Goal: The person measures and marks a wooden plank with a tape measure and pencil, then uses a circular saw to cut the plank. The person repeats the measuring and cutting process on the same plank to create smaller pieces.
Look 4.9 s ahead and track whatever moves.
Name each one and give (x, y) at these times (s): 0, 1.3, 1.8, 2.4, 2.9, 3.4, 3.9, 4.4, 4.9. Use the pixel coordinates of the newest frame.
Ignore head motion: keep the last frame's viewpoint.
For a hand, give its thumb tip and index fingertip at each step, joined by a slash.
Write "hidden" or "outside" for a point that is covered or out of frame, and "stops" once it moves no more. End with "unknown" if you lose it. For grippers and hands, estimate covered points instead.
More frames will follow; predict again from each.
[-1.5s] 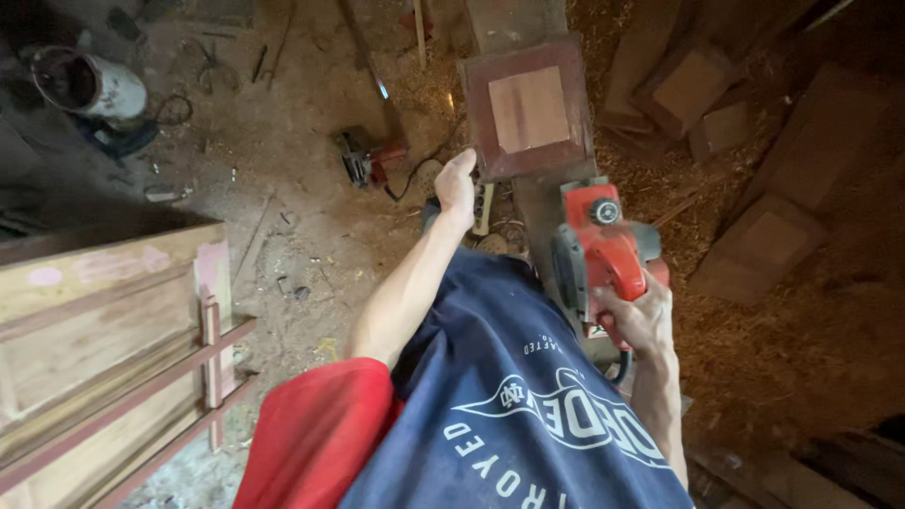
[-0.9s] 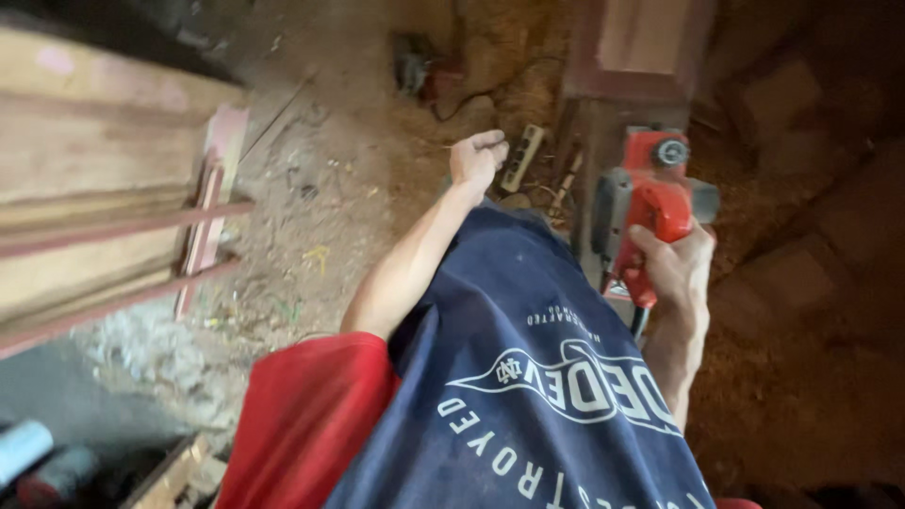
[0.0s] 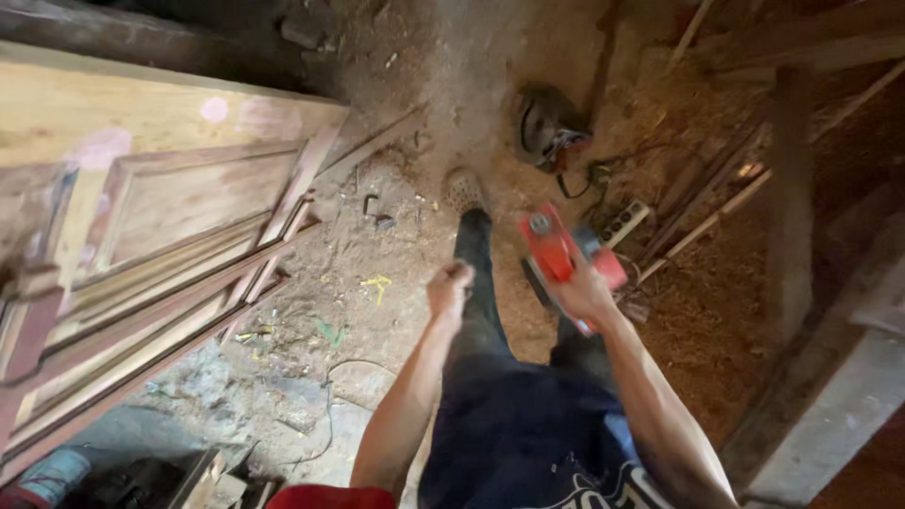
red electric planer: (563, 262) (481, 107) stops
dark pencil: outside outside (575, 100) (663, 312) (610, 333) (627, 337) (663, 342) (714, 349) (789, 360)
yellow and black tape measure: (600, 173) (600, 173) (600, 173) (600, 173) (600, 173) (600, 173) (600, 173) (640, 229) (704, 331)
left hand: (470, 273)/(467, 269) (491, 124)/(488, 125) (524, 157)/(520, 154) (567, 262)/(567, 251) (603, 315)/(603, 302) (636, 309)/(631, 305) (595, 269)/(588, 268) (615, 273)/(611, 269) (823, 370)/(813, 363)
right hand: (547, 279)/(568, 240) outside (531, 69)/(534, 61) (680, 317)/(680, 324) (636, 345)/(634, 341) (625, 337)/(627, 342) (618, 187)/(653, 169) (659, 220)/(668, 226) (804, 409)/(845, 392)

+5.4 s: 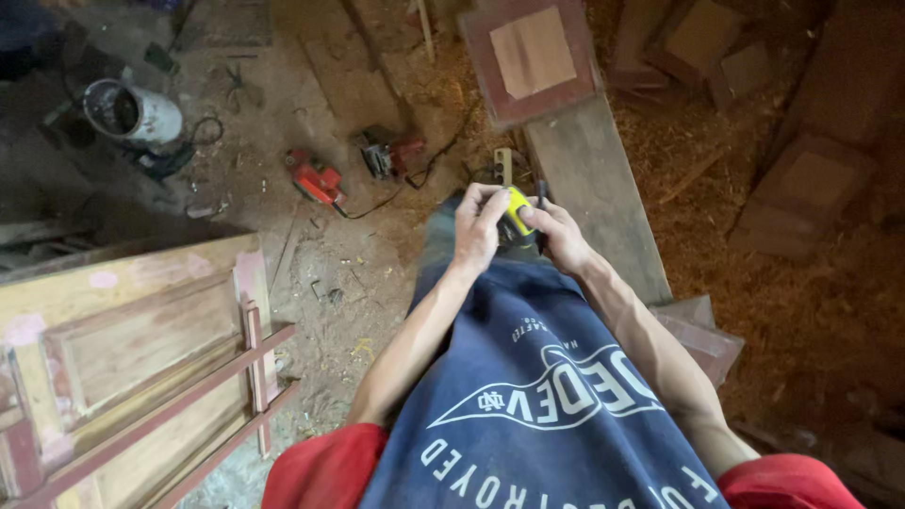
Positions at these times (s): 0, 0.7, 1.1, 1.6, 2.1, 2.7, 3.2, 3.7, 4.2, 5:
dark pencil: (542, 209) hidden hidden hidden hidden hidden (618, 15) (609, 13) (620, 14) (591, 11)
yellow and black tape measure: (518, 215) (586, 32) (585, 24) (581, 19) (577, 13) (596, 28) (589, 10) (590, 8) (595, 7) (583, 4)
left hand: (500, 197)/(502, 194) (443, 96)/(450, 94) (485, 115)/(437, 103) (529, 88)/(502, 57) (563, 77)/(541, 37) (557, 79)/(534, 40) (560, 76)/(535, 35) (560, 73)/(536, 31) (562, 71)/(538, 30) (559, 65)/(534, 25)
right hand: (526, 211)/(515, 210) (580, 38)/(594, 13) (589, 23)/(590, 4) unknown

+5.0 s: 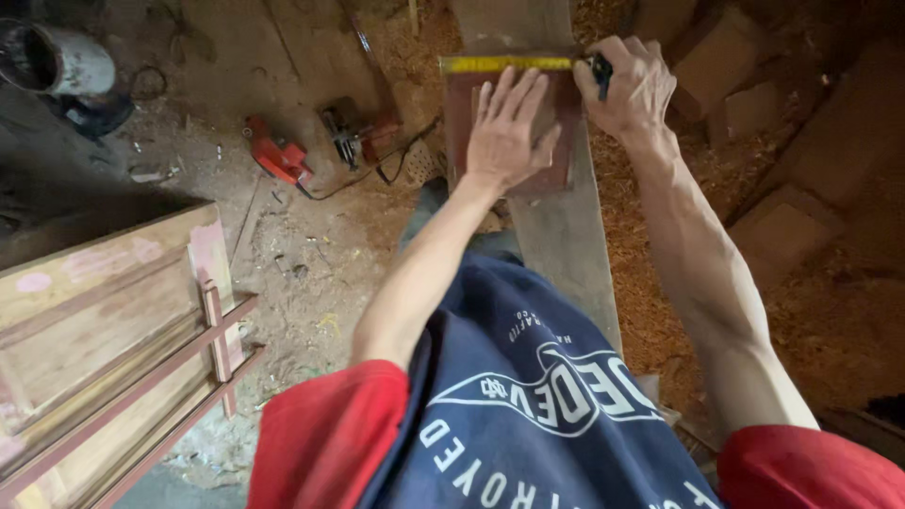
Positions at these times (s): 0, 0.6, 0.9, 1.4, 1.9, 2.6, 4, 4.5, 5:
dark pencil: (602, 79) (584, 171) (574, 168) (580, 157) (586, 145) (590, 160) (590, 153) (600, 154) hidden
yellow and black tape measure: (597, 66) (595, 137) (582, 133) (579, 134) (586, 131) (611, 128) (619, 128) (595, 132) (548, 191)
left hand: (555, 126)/(539, 75) (489, 189)/(486, 190) (495, 186)/(493, 185) (502, 186)/(511, 145) (496, 192)/(520, 143) (496, 192)/(518, 139) (498, 201)/(522, 142) (503, 208)/(524, 143) (415, 246)/(409, 242)
right hand: (588, 63)/(600, 48) (567, 153)/(579, 141) (557, 147)/(571, 134) (559, 143)/(580, 127) (569, 141)/(586, 125) (562, 156)/(564, 147) (563, 148)/(565, 150) (579, 145)/(595, 123) (513, 239)/(528, 216)

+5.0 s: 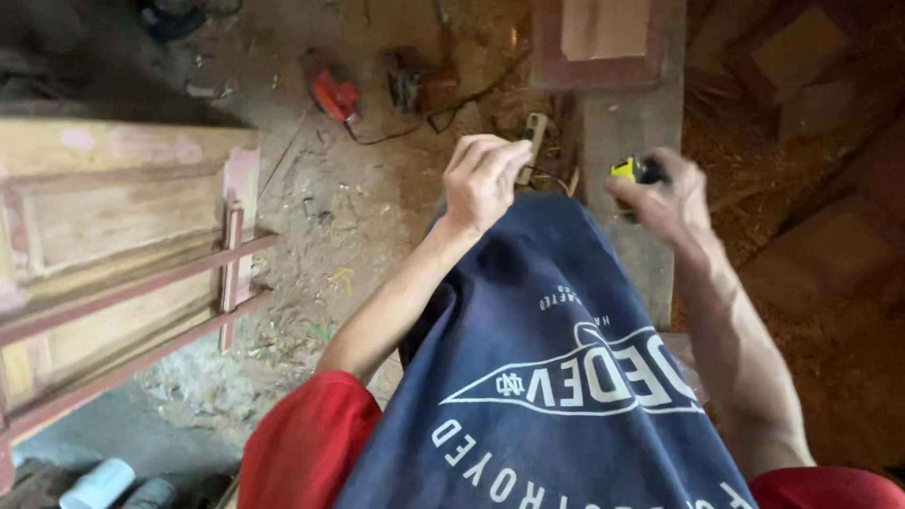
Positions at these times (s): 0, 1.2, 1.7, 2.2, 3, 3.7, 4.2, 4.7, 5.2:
dark pencil: hidden hidden hidden (490, 94) (678, 134) (666, 132) (673, 129) (678, 133) (680, 132)
yellow and black tape measure: (633, 173) (519, 23) (519, 23) (519, 23) hidden hidden hidden hidden hidden
long reddish wooden strip: (444, 31) (444, 31) (462, 22) outside (617, 13) (590, 45) (594, 40) (596, 20) (597, 18)
left hand: (521, 157)/(521, 147) (441, 126)/(438, 127) (433, 133)/(430, 132) (426, 117)/(424, 110) (671, 39)/outside (662, 41)/outside (672, 36)/outside (676, 43)/outside (676, 44)/outside
right hand: (611, 184)/(628, 170) outside (441, 5)/(448, 15) (480, 66)/(501, 44) (649, 129)/(683, 116) (639, 129)/(668, 116) (645, 126)/(677, 110) stops

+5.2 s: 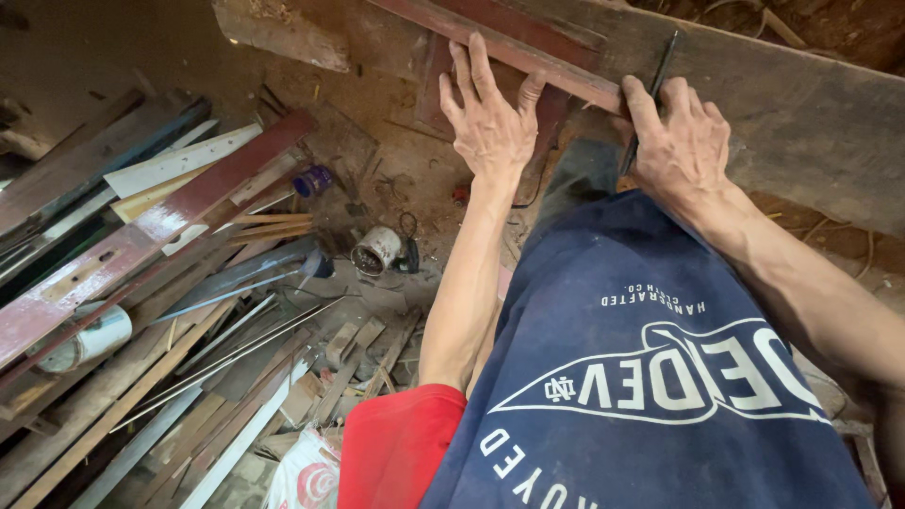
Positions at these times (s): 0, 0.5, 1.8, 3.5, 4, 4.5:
dark pencil: (652, 93) (653, 97) (654, 104) (549, 55) (581, 39) hidden
long reddish wooden strip: (498, 47) (514, 56) (511, 54) (587, 105) (574, 87) (583, 103)
left hand: (544, 76)/(474, 35) (545, 81)/(476, 38) (559, 91)/(481, 34) (551, 98)/(479, 38) (548, 90)/(468, 31) (560, 101)/(486, 48)
right hand: (617, 126)/(629, 85) (616, 130)/(628, 91) (619, 136)/(632, 93) (541, 76)/(543, 68) (566, 47)/(567, 44) (510, 38)/(510, 36)

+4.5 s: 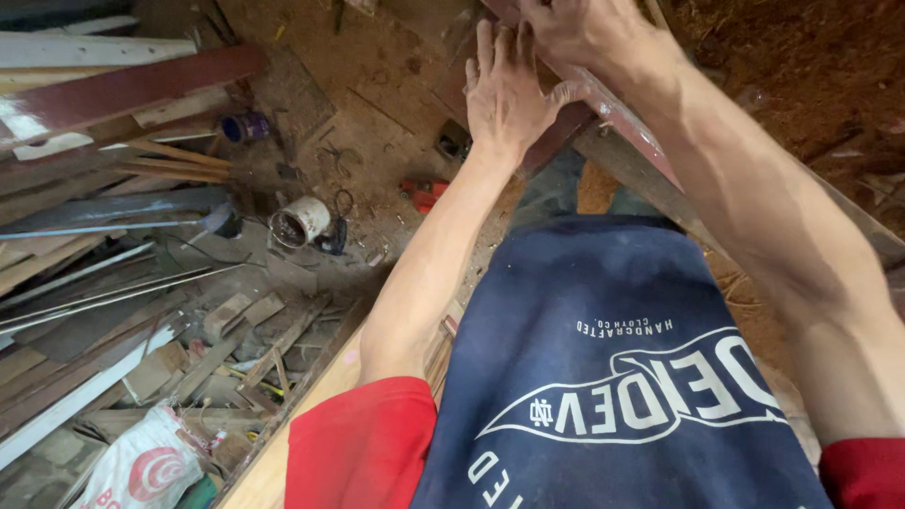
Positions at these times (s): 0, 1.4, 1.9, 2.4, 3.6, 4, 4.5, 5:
dark pencil: hidden (607, 193) (575, 229) (561, 205) hidden hidden hidden hidden
long reddish wooden strip: (594, 99) (514, 58) (464, 153) (472, 151) (433, 62) stops
red and grey circular saw: (452, 141) (452, 141) (452, 141) (452, 141) (469, 139) (432, 123) (530, 204) (708, 207)
left hand: (586, 88)/(521, 16) (525, 111)/(476, 71) (484, 225)/(473, 217) (497, 262)/(486, 259) (508, 240)/(510, 237) (503, 250)/(504, 247) (462, 231)/(456, 227) (534, 162)/(529, 154)
right hand: (547, 11)/(547, 9) (601, 195)/(608, 176) (591, 239)/(584, 226) (574, 224)/(574, 213) (513, 179)/(514, 169) (462, 160)/(462, 154) (528, 219)/(524, 196) (687, 255)/(695, 210)

